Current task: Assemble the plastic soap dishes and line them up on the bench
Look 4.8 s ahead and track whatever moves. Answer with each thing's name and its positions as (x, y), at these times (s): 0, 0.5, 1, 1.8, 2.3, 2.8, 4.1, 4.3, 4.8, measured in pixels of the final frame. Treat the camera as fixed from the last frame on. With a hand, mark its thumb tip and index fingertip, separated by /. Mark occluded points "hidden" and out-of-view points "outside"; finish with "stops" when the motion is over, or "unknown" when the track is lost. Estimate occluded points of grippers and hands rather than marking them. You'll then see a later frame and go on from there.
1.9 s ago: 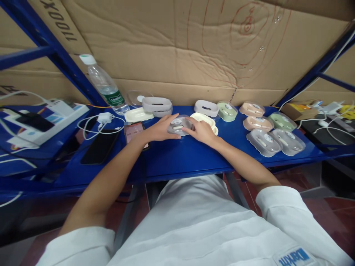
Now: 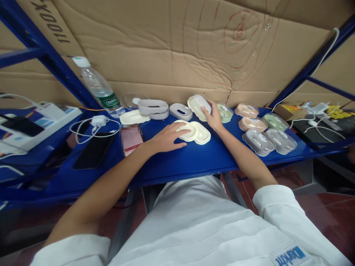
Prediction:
gray soap dish with clear lid: (199, 106) (201, 106) (206, 109) (212, 112) stops
gray slotted soap dish body: (181, 112) (181, 112) (181, 112) (181, 112) (181, 112) (177, 113) (185, 129) stops
cream oval tray: (200, 134) (200, 134) (200, 134) (200, 134) (193, 136) (189, 137) (181, 135) (181, 135) hidden
cream oval tray: (185, 131) (182, 132) (179, 133) (169, 129) (153, 130) stops
left hand: (185, 144)/(190, 132) (186, 144)/(189, 133) (184, 144)/(188, 136) (177, 133)/(171, 128) (181, 136)/(185, 129) (182, 145)/(181, 136) (180, 135)/(181, 123) (177, 130)/(181, 120) (164, 125)/(165, 112)
right hand: (201, 108)/(205, 101) (207, 101)/(206, 103) (204, 114)/(208, 103) (192, 119)/(190, 120) (191, 124)/(185, 125) (182, 120)/(177, 117) (187, 138)/(183, 127) (187, 137)/(184, 127) (187, 137)/(181, 130)

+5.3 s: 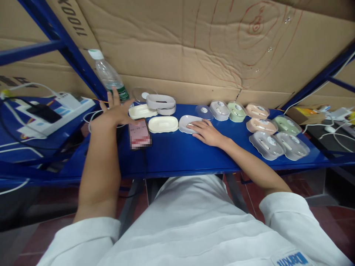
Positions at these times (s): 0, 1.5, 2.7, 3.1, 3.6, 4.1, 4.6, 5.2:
gray slotted soap dish body: (190, 124) (194, 130) (194, 122) (200, 112) stops
gray slotted soap dish body: (161, 101) (161, 101) (161, 101) (162, 100) (189, 125) (192, 128) (192, 128) (194, 125)
gray slotted soap dish body: (166, 111) (166, 111) (166, 111) (166, 111) (166, 111) (168, 106) (158, 106) (154, 107)
clear plastic lid with sticker: (204, 112) (204, 112) (193, 119) (200, 109) stops
left hand: (147, 123)/(133, 99) (186, 139)/(187, 131) (179, 121)/(178, 110) (161, 111)/(163, 101) (186, 129)/(187, 125) (167, 113)/(167, 112) (162, 113)/(162, 111) (172, 119)/(173, 114)
right hand: (193, 134)/(186, 127) (207, 118)/(203, 113) (197, 132)/(192, 116) (200, 125)/(194, 115) (193, 134)/(191, 131) (194, 131)/(194, 133) stops

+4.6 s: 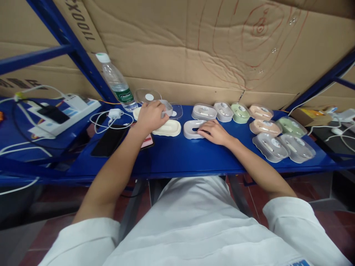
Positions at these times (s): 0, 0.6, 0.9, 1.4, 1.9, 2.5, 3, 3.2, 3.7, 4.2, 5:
gray slotted soap dish body: (195, 129) (197, 127) (196, 126) (195, 127) (195, 128) (196, 128) (191, 129) (192, 129) (189, 129) (191, 123) (192, 122)
cream oval tray: (168, 129) (168, 129) (172, 128) (194, 139) (192, 138) (192, 138) (191, 131) (191, 131) hidden hidden hidden
clear plastic lid with sticker: (175, 112) (175, 112) (175, 112) (175, 112) (177, 111) (180, 109) (184, 109) (189, 112) (190, 124) (192, 119) (192, 120)
left hand: (165, 115)/(166, 113) (175, 120)/(177, 115) (178, 131)/(174, 128) (190, 134)/(194, 131) (178, 120)/(182, 115) (182, 112)/(181, 111) (177, 104)/(174, 107) (180, 108)/(180, 114) (189, 130)/(187, 116) (186, 130)/(185, 119) (187, 130)/(188, 121)
right hand: (198, 132)/(197, 134) (197, 134)/(197, 131) (198, 134)/(196, 129) (196, 134)/(194, 129) (195, 142)/(194, 134) (204, 136)/(198, 131) (199, 134)/(194, 130) (202, 128)/(203, 108) (201, 131)/(194, 121) (201, 130)/(193, 121) (203, 126)/(201, 113)

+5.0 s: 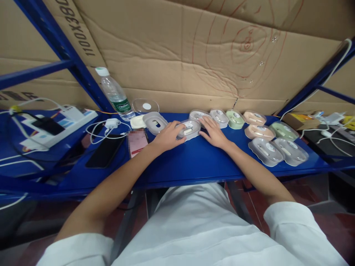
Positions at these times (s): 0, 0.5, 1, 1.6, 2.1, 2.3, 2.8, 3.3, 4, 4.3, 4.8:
gray slotted soap dish body: (199, 117) (204, 123) (203, 123) (205, 119) stops
gray slotted soap dish body: (189, 130) (185, 126) (185, 123) (190, 119) stops
gray slotted soap dish body: (155, 123) (155, 123) (155, 123) (155, 123) (155, 123) (155, 123) (155, 123) (172, 121) (190, 131) (189, 139) (196, 136)
cream oval tray: (138, 122) (138, 122) (138, 122) (138, 122) (138, 122) (138, 122) (138, 122) (138, 122) (138, 122) (149, 120) (173, 135)
clear plastic lid with sticker: (199, 115) (205, 119) stops
clear plastic lid with sticker: (189, 128) (185, 124) (185, 120) (189, 117) stops
clear plastic lid with sticker: (145, 106) (145, 106) (145, 106) (149, 105) (154, 101) (182, 130) (192, 142) (194, 136) hidden hidden hidden
left hand: (184, 137)/(185, 128) (180, 135)/(184, 124) (181, 134)/(183, 122) (149, 106)/(151, 97) (153, 103)/(155, 102) (177, 127)/(180, 129) (185, 146)/(193, 139) (173, 127)/(169, 126) (176, 119)/(173, 126) (155, 124)/(153, 122) (175, 143)/(177, 133)
right hand: (200, 133)/(198, 120) (199, 134)/(195, 125) (205, 131)/(197, 125) (194, 143)/(186, 138) (194, 141)/(187, 131) (193, 139)/(194, 119) (193, 150)/(188, 136) (193, 144)/(191, 127) (190, 147)/(191, 122) (191, 152)/(186, 131) (198, 148)/(194, 130)

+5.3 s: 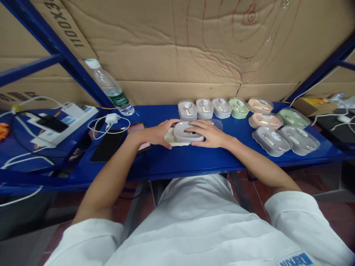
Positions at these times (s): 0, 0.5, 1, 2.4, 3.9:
gray slotted soap dish body: (189, 132) (183, 136) (178, 131) (185, 134) (163, 121)
cream oval tray: (175, 138) (183, 137) (177, 132) hidden hidden
clear plastic lid with sticker: (214, 125) (214, 125) (206, 124) (185, 131) (163, 118)
left hand: (173, 150)/(181, 122) (180, 147)/(187, 125) (173, 143)/(180, 123) (183, 145)/(186, 119) (150, 123)/(159, 104)
right hand: (192, 145)/(185, 132) (186, 148)/(180, 134) (204, 138)/(199, 120) (191, 142)/(181, 131) (194, 131)/(190, 117)

